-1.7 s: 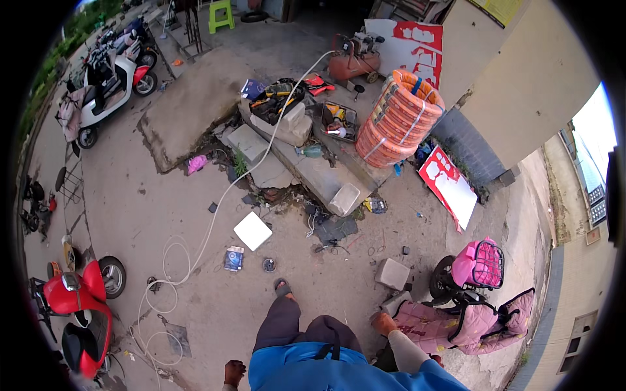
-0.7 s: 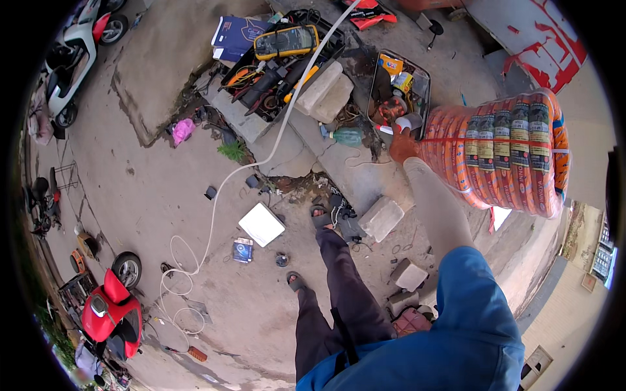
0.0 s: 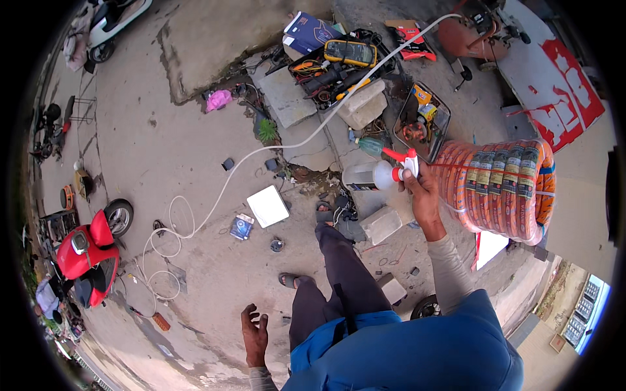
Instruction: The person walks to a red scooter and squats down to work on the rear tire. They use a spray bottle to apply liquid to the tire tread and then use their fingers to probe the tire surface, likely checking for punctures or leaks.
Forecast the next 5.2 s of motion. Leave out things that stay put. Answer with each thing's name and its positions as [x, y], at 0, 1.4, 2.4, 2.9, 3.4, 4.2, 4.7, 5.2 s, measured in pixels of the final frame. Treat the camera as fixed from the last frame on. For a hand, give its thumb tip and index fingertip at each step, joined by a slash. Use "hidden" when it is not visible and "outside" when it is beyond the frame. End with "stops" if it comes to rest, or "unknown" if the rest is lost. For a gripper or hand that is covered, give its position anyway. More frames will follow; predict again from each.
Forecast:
spray bottle with white and red trigger head: [379, 174] outside [197, 317] [147, 337] [166, 358] [122, 347] [118, 351] [115, 340]
left hand: [265, 317]/[252, 305] [207, 375]/[200, 370] [231, 382]/[231, 380] [217, 382]/[217, 380] [182, 390]/[182, 389] [125, 353]/[124, 350] [109, 349]/[110, 348] [102, 354]/[103, 354]
right hand: [404, 170]/[401, 166] outside/[166, 390] [203, 327]/[205, 320] [146, 340]/[143, 333] [168, 359]/[170, 356] [121, 344]/[123, 339] [118, 349]/[122, 346] [112, 338]/[116, 335]

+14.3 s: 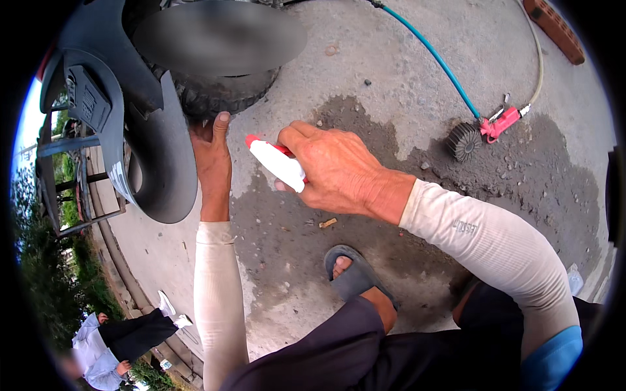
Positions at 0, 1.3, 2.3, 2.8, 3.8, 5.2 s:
spray bottle with white and red trigger head: [284, 166] [253, 163] [252, 166] [258, 166] [283, 170] [285, 174]
red scooter's rear wheel with black tire: [210, 64] [201, 65] [197, 68] [194, 67] [188, 66] [198, 42]
left hand: [225, 110]/[208, 102] [225, 114]/[206, 108] [224, 125]/[202, 112] [226, 126]/[203, 115] [238, 134]/[209, 123] [221, 118]/[192, 116]
right hand: [286, 183]/[289, 150] [260, 176]/[263, 151] [260, 176]/[263, 153] [275, 174]/[268, 148] [274, 168]/[270, 153] [275, 172]/[273, 154]

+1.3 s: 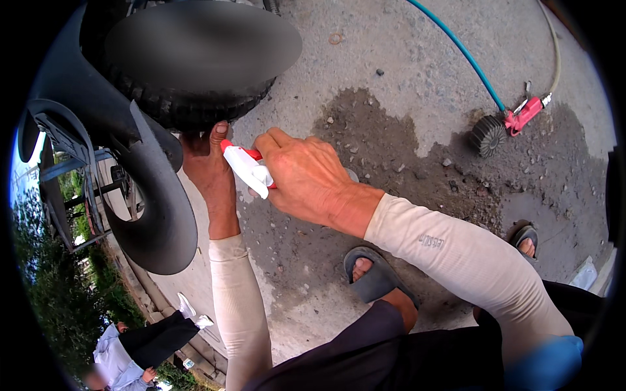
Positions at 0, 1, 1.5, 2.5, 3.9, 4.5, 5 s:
spray bottle with white and red trigger head: [260, 171] [259, 175] [266, 174] [294, 177] [296, 182] stops
red scooter's rear wheel with black tire: [191, 68] [187, 72] [183, 72] [176, 74] [182, 48] stops
left hand: [224, 119]/[203, 114] [224, 131]/[200, 118] [227, 132]/[201, 121] [241, 139]/[209, 129] [219, 126]/[190, 124] [183, 111]/[156, 122] [221, 117]/[194, 121]
right hand: [269, 184]/[270, 157] [269, 185]/[270, 159] [285, 181]/[276, 154] [283, 175]/[278, 159] [285, 180]/[281, 161] [296, 192]/[276, 164] [287, 185]/[279, 162]

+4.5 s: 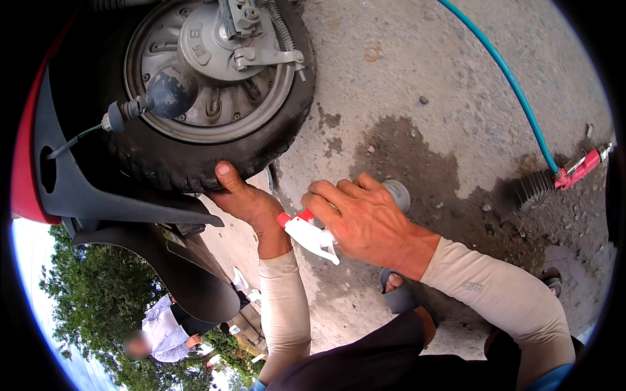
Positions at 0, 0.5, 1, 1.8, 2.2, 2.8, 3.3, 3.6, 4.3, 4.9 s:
spray bottle with white and red trigger head: [333, 225] [333, 225] [332, 224] [331, 223] [333, 222] [333, 223] [333, 222] [330, 225] [326, 240] [312, 231]
red scooter's rear wheel with black tire: [207, 83] [209, 81] [208, 81] [206, 79] [205, 80] [207, 79] [206, 77] [274, 103] stops
left hand: [217, 165]/[199, 157] [258, 157]/[236, 147] [238, 180]/[224, 157] [274, 160]/[258, 148] [254, 169]/[236, 154] [244, 173]/[235, 155] [251, 167]/[243, 153] [283, 170]/[282, 166] [355, 243]/[323, 221] [318, 227]/[288, 208]
right hand: [334, 224]/[313, 202] [324, 222]/[316, 201] [324, 221]/[316, 202] [321, 224]/[314, 203] [324, 225]/[317, 204] [326, 223]/[318, 205] [326, 221]/[318, 202] [325, 221]/[316, 204] [318, 256]/[302, 215] [357, 183]/[338, 128]

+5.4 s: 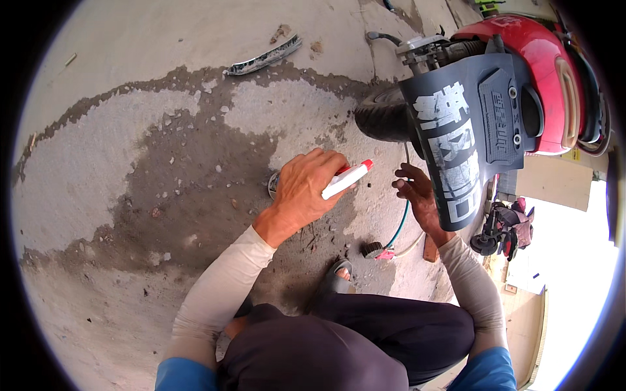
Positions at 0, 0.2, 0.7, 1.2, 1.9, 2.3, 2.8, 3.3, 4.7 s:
left hand: [348, 185]/[344, 165] [351, 176]/[344, 161] [351, 176]/[346, 158] [351, 175]/[346, 157] [354, 175]/[346, 160] [353, 174]/[344, 159] [351, 177]/[344, 163] [349, 177]/[345, 162] [351, 169]/[351, 156]
right hand: [399, 182]/[403, 167] [390, 166]/[394, 150] [380, 151]/[385, 129] [385, 142]/[394, 125] [403, 144]/[412, 127] [396, 143]/[406, 126] [413, 145]/[420, 128] [449, 158]/[437, 141] [422, 156]/[432, 139]

